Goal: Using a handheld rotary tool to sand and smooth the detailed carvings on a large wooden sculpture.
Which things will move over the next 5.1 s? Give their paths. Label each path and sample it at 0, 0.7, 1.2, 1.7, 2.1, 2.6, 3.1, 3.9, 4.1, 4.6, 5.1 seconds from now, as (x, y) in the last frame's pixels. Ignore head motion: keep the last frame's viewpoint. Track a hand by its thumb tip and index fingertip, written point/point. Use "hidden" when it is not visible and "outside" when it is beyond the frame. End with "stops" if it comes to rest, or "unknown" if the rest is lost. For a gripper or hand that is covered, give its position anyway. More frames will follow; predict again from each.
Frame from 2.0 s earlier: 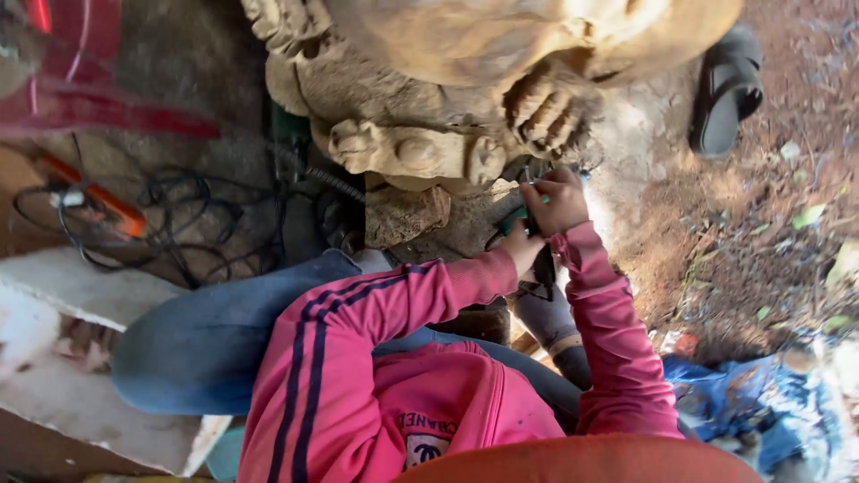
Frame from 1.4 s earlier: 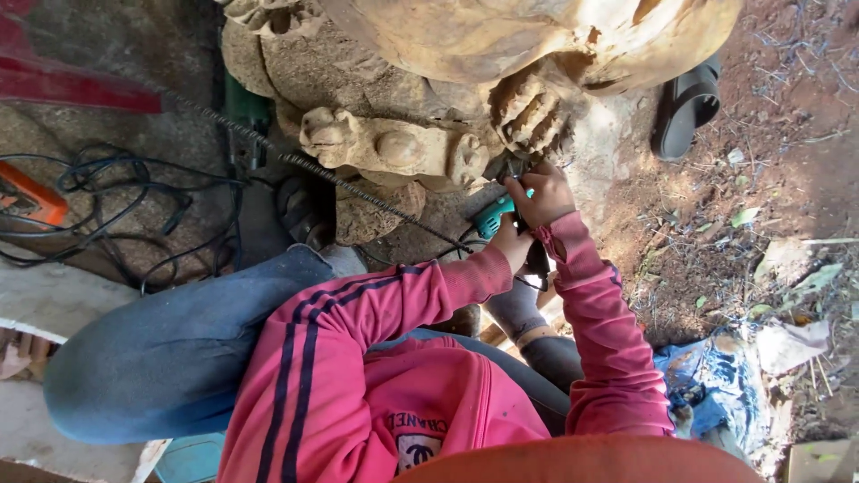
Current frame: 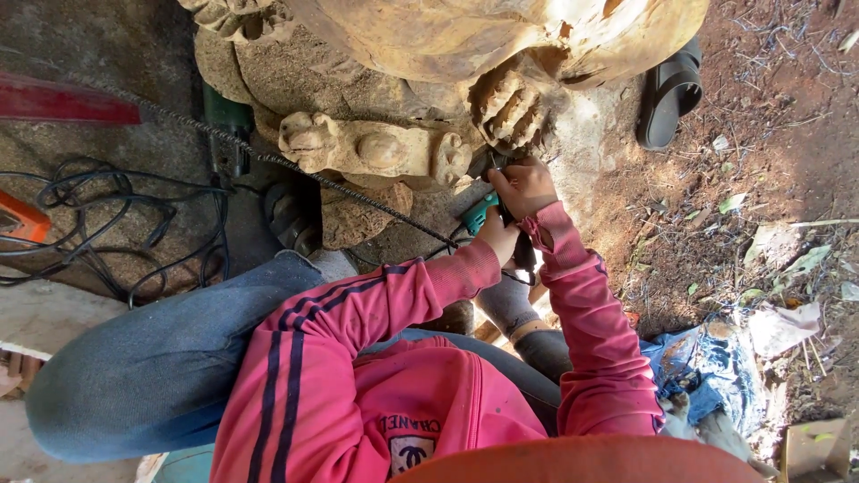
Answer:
black handheld rotary tool: (513, 217) (511, 218) (507, 222) (506, 220) (503, 224) (502, 227) (507, 222) (506, 219) (507, 218) (501, 227) (489, 233)
left hand: (516, 222)/(510, 212) (516, 225)/(508, 212) (516, 226)/(505, 218) (515, 226)/(505, 216) (513, 227)/(504, 215) (512, 230)/(502, 218) (516, 229)/(508, 215) (517, 224)/(509, 213) (515, 223)/(508, 213) (516, 226)/(504, 217) (505, 243)/(494, 229)
right hand: (487, 175)/(504, 186) (487, 174)/(504, 186) (481, 186)/(497, 194) (484, 180)/(500, 189) (476, 187)/(497, 195) (476, 191)/(497, 197) (485, 183)/(506, 195) (484, 184)/(503, 191) (485, 182)/(504, 193) (476, 191)/(493, 196) (468, 195)/(486, 207)

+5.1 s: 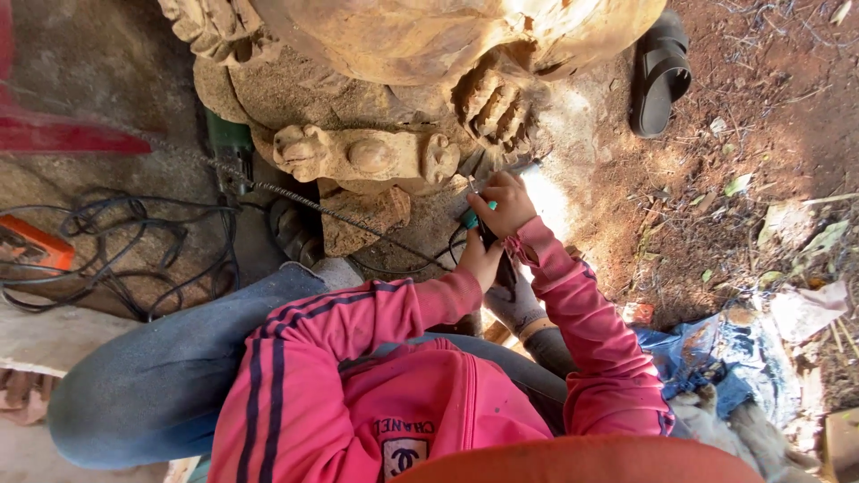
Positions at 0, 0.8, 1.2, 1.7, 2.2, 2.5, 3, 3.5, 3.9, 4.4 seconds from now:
black handheld rotary tool: (489, 233) (442, 194) (447, 188) (451, 191) (456, 192) (443, 193) (452, 190) (451, 195) stops
left hand: (504, 242)/(493, 229) (446, 206)/(460, 177) (452, 201)/(464, 176) (452, 205)/(466, 177) (452, 210)/(467, 179) (436, 209)/(456, 181) (451, 208)/(471, 178) (449, 208)/(471, 180) (455, 212)/(469, 181) (452, 215)/(464, 182)
right hand: (465, 198)/(484, 208) (466, 173)/(448, 187) (474, 173)/(447, 189) (475, 171)/(454, 191) (472, 171)/(456, 189) (463, 172)/(453, 192) (468, 171)/(452, 185) (473, 174)/(459, 193) stops

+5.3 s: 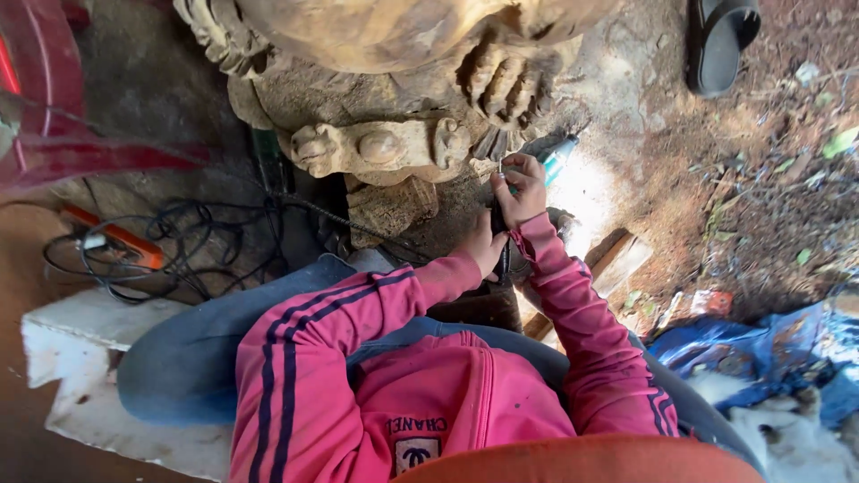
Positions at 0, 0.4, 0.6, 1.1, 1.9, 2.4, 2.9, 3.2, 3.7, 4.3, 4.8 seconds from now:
black handheld rotary tool: (499, 217) (505, 212) (508, 213) (508, 213) (512, 209) (511, 209) (508, 211) (512, 206) (512, 203) (511, 205) (508, 213)
left hand: (506, 232)/(494, 220) (511, 231)/(498, 217) (513, 232)/(500, 218) (513, 230)/(502, 221) (519, 227)/(506, 214) (516, 228)/(502, 209) (516, 229)/(502, 215) (518, 223)/(505, 211) (520, 222)/(508, 213) (518, 218)/(509, 210) (517, 222)/(510, 218)

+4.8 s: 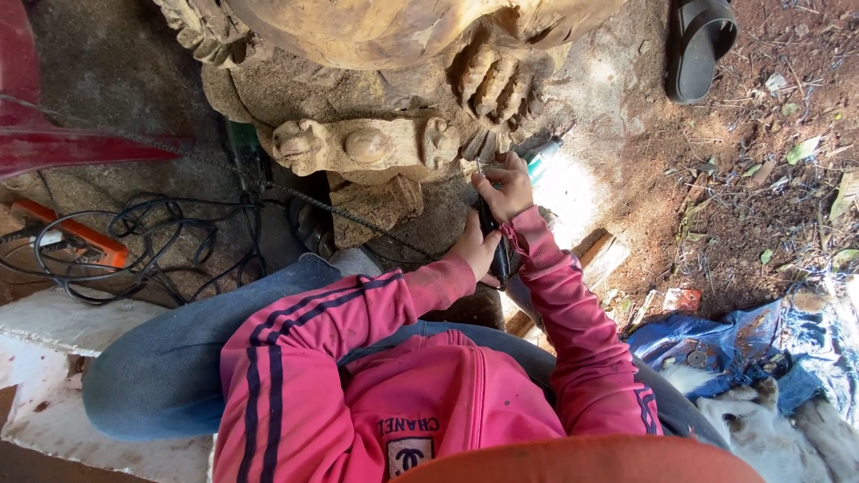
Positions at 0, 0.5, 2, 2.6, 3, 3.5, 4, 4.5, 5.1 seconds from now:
black handheld rotary tool: (486, 217) (483, 220) (480, 215) (483, 209) (483, 207) (485, 202) (490, 200) stops
left hand: (496, 228)/(488, 222) (491, 230)/(484, 220) (483, 231)/(475, 216) (487, 224)/(480, 219) (489, 219)/(483, 222) (493, 211)/(486, 215) (496, 212)/(487, 211) stops
right hand: (475, 178)/(487, 190) (470, 177)/(484, 189) (474, 175)/(485, 190) (491, 170)/(484, 184) (488, 165)/(480, 177) (490, 161)/(481, 176) (507, 159)/(493, 171) (505, 154)/(492, 172) (504, 152)/(493, 174)

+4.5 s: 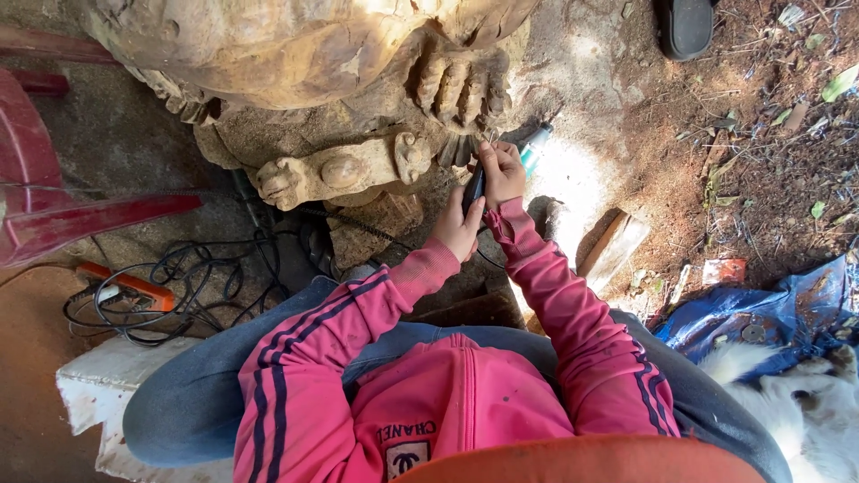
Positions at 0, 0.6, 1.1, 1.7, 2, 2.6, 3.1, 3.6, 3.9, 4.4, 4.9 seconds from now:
left hand: (477, 197)/(474, 198) (476, 199)/(475, 199) (480, 197)/(476, 197) (480, 196)/(476, 194) (476, 192)/(471, 194) (478, 198)/(474, 199) (480, 195)/(476, 194) (489, 208)/(481, 199) (494, 206)/(484, 197) (502, 205)/(488, 193) (494, 208)/(484, 195)

